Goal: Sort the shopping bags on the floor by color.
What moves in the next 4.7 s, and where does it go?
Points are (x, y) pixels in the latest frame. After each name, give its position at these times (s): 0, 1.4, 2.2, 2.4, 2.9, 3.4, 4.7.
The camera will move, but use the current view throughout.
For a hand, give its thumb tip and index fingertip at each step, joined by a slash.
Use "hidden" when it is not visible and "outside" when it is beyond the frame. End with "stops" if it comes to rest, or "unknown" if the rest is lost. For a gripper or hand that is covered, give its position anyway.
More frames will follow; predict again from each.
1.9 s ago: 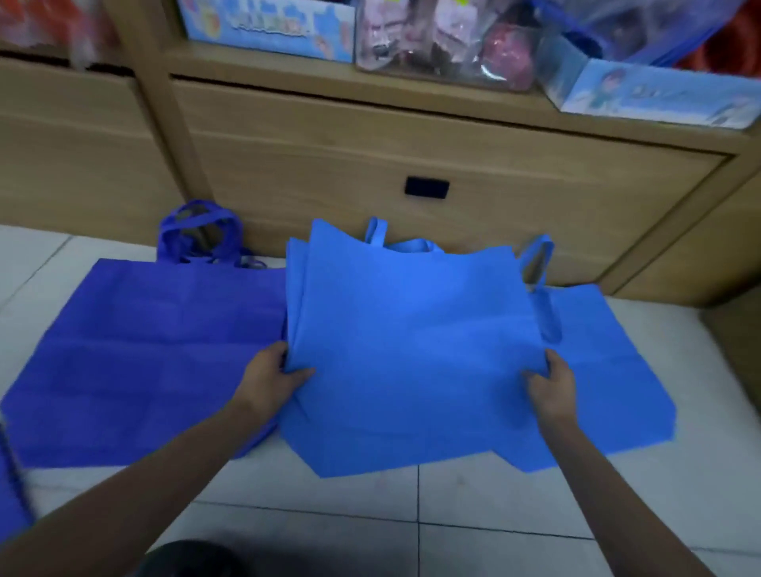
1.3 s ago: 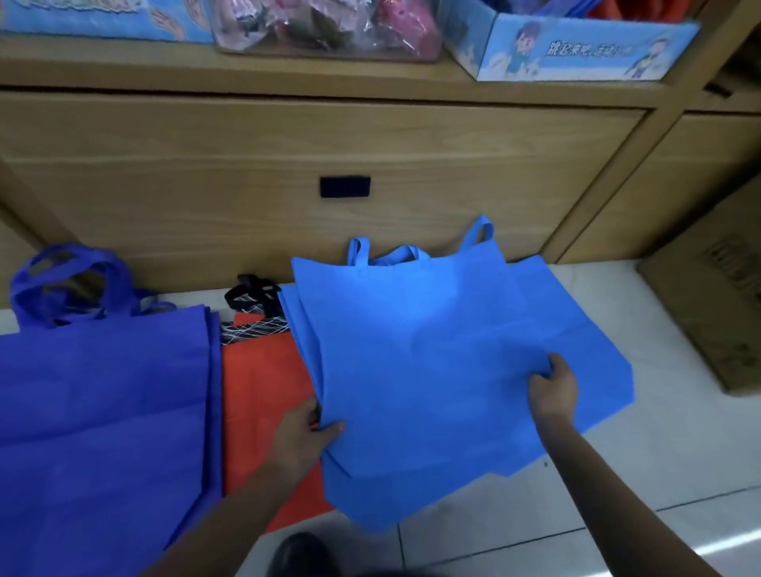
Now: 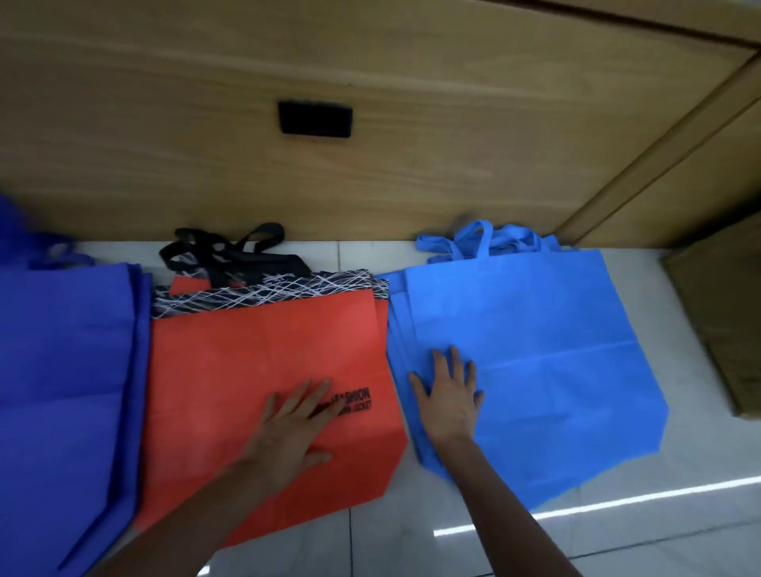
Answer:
dark blue shopping bag: hidden outside outside (56, 395) (155, 360) (133, 316) (133, 316)
left hand: (316, 490)/(333, 413) outside outside outside outside outside unknown
right hand: (415, 372)/(437, 349) outside outside outside outside outside outside

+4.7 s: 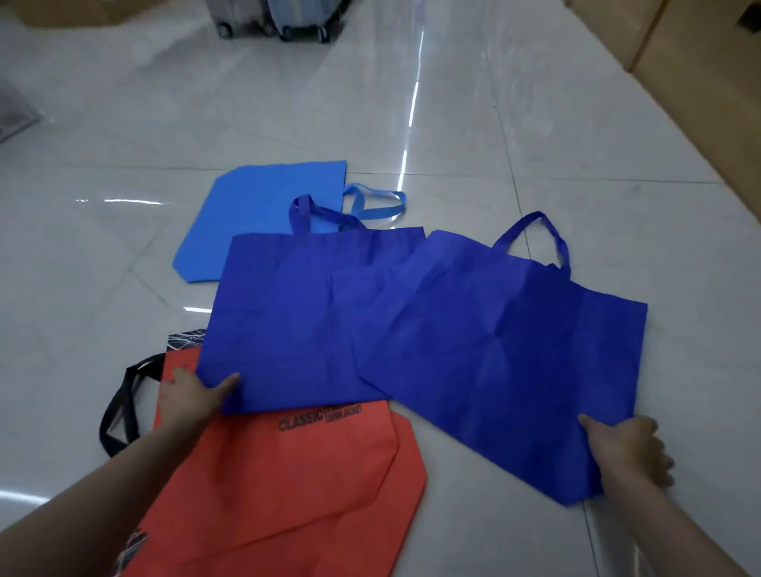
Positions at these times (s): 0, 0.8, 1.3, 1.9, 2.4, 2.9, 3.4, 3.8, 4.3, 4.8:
dark blue shopping bag: (297, 321) (104, 443) (97, 404) (410, 508) hidden hidden hidden hidden hidden hidden
dark blue shopping bag: (505, 357) (336, 410) (297, 387) (554, 544) hidden hidden hidden hidden hidden hidden
red bag with black handles: (274, 476) (112, 508) (158, 350) (361, 354) outside outside hidden hidden hidden hidden
left hand: (238, 379)/(200, 388) (155, 431)/(125, 429) (184, 417)/(177, 409) (349, 452)/(351, 416) outside outside unknown
right hand: (583, 420)/(623, 436) (451, 414)/(444, 387) (402, 373)/(411, 373) outside unknown

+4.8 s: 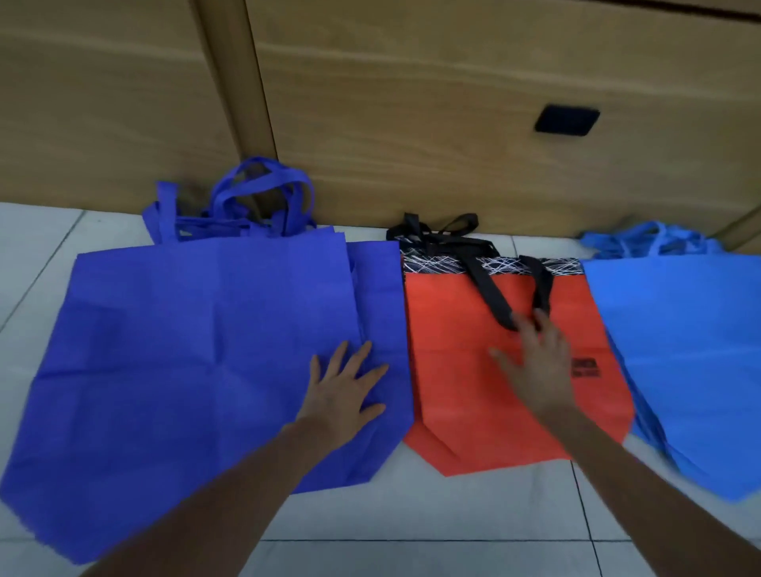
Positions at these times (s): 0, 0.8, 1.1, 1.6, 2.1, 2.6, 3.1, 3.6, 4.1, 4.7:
dark blue shopping bag: (196, 369) (210, 369) (250, 278) stops
red bag with black handles: (505, 363) (444, 358) stops
red bag with black handles: outside outside outside outside outside outside outside outside outside (417, 398)
light blue shopping bag: hidden hidden hidden hidden hidden hidden hidden hidden outside (117, 471)
left hand: (389, 398)/(385, 358) (193, 406)/(210, 397) outside unknown
right hand: (493, 347)/(517, 323) (259, 329)/(272, 310) outside outside outside outside outside outside (59, 442)/(81, 458) (468, 310)/(464, 329)

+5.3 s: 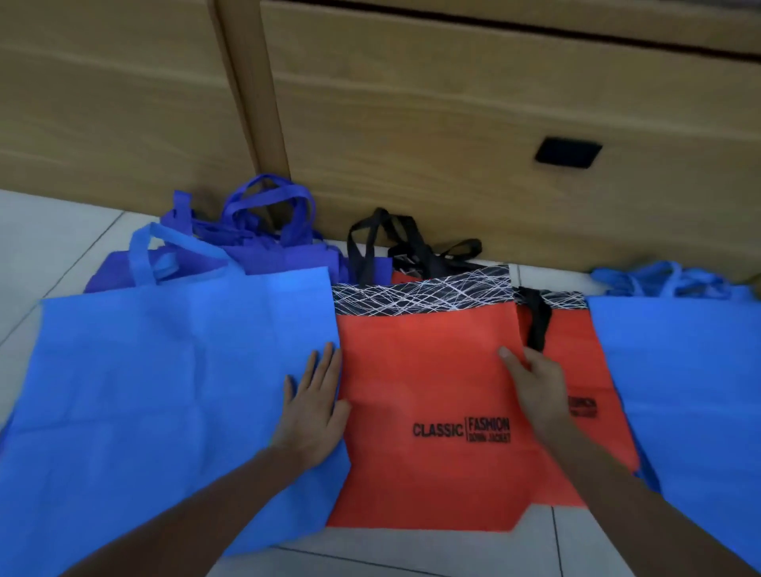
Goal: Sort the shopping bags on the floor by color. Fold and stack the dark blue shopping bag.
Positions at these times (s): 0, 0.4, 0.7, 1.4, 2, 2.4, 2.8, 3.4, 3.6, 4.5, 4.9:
dark blue shopping bag: (226, 262) (226, 262) (226, 262) (226, 262) (226, 262) (226, 262) (226, 262) (226, 262) (226, 262) (226, 262) (195, 377)
red bag with black handles: (428, 404) (520, 414) (643, 428) (643, 428) (643, 428) (643, 428) (643, 428) (542, 394) (525, 378) (487, 363) (487, 363)
light blue shopping bag: (178, 410) (288, 405) (293, 417) (418, 415) (751, 416) outside outside outside outside (557, 318) (557, 318)
stack of dark blue bags: (362, 343) (362, 343) (362, 343) (362, 343) (362, 343) (362, 343) (362, 343) (362, 343) (362, 343) (362, 343) (238, 384)
left hand: (340, 401)/(332, 343) (439, 391)/(424, 336) (283, 382)/(250, 343) (286, 359)/(269, 324) (578, 379)/(569, 335) (600, 385)/(549, 348) (584, 431)/(552, 374) (534, 524)/(546, 454) (535, 494)/(541, 429) (310, 424)/(306, 381) (102, 372)/(58, 367)
right hand: (500, 350)/(501, 371) (542, 351)/(572, 349) (413, 386)/(433, 376) (565, 402)/(571, 382) outside (626, 441)/(623, 396) (650, 426)/(677, 404) (608, 415)/(621, 382) (616, 398)/(624, 367) (401, 426)/(397, 391) (318, 353)/(344, 353)

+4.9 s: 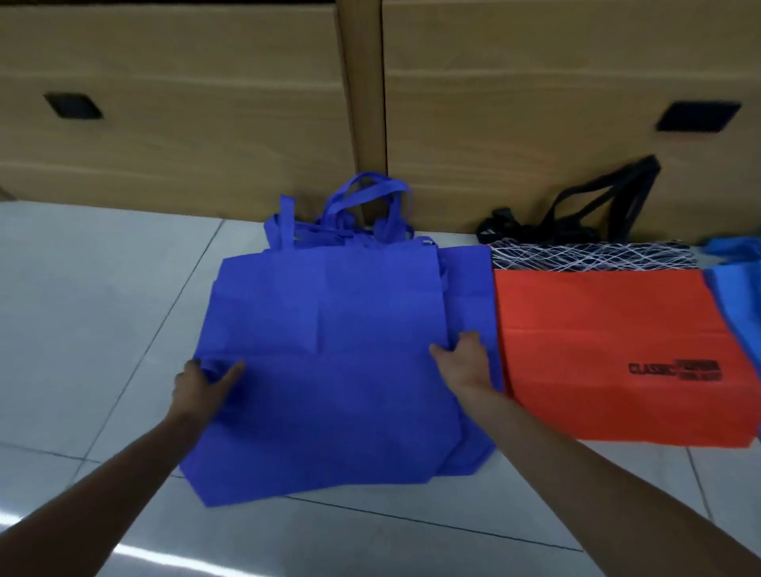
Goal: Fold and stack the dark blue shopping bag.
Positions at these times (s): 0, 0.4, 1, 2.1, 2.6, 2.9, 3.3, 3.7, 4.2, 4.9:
dark blue shopping bag: (327, 369) (360, 383) (368, 381) (339, 370) (339, 370) (339, 370) (339, 370) (336, 374) (325, 353) (339, 357)
stack of dark blue bags: (357, 375) (342, 371) (352, 368) (339, 379) stops
left hand: (246, 367)/(205, 364) (230, 354)/(212, 352) (257, 321)/(234, 318) (272, 379)/(255, 308) (288, 398)/(292, 362) (294, 405)/(291, 352) (290, 494)/(314, 405) (243, 439)/(235, 435) (168, 367)/(178, 366) (218, 335)/(205, 350)
right hand: (433, 343)/(454, 341) (445, 345)/(454, 339) (446, 348)/(484, 335) (358, 388)/(366, 363) (360, 393)/(369, 374) (359, 391)/(368, 376) (345, 489)/(355, 451) (366, 463)/(354, 415) (412, 394)/(408, 380) (437, 370)/(448, 374)

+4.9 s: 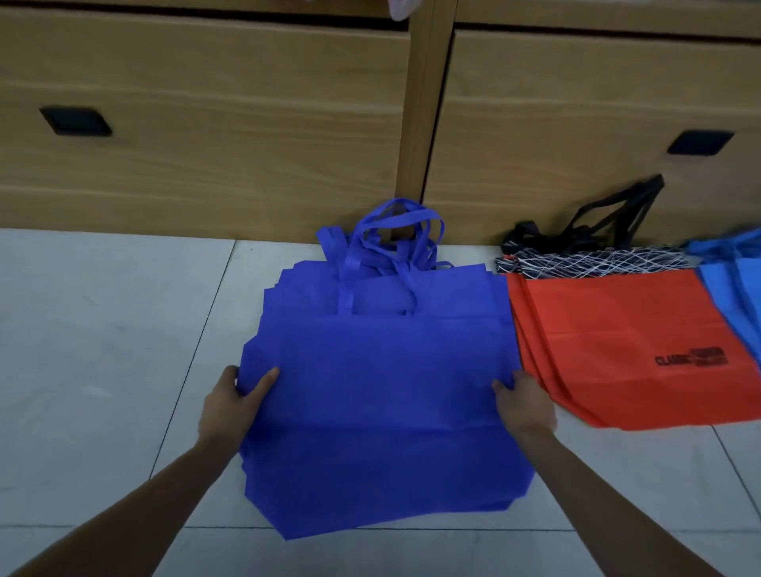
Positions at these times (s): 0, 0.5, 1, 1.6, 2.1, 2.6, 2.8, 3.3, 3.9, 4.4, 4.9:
dark blue shopping bag: (383, 375) (389, 397) (379, 405) (380, 421) (344, 434) (331, 432) (332, 433) (331, 424) (330, 351) (320, 344) (330, 372)
left hand: (275, 367)/(257, 384) (274, 394)/(245, 411) (275, 413)/(244, 395) (291, 385)/(265, 358) (297, 395)/(277, 358) (296, 404)/(280, 363) (317, 453)/(313, 421) (248, 501)/(283, 443) (263, 402)/(259, 428) (274, 388)/(256, 403) (298, 381)/(262, 371)
right hand: (498, 379)/(505, 382) (516, 406)/(527, 424) (464, 422)/(473, 382) (430, 402)/(429, 403) (461, 378)/(467, 347) (420, 424)/(398, 381) (362, 460)/(348, 430) (444, 477)/(382, 438) (374, 403)/(386, 409) (359, 355)/(381, 369) (371, 405)/(374, 403)

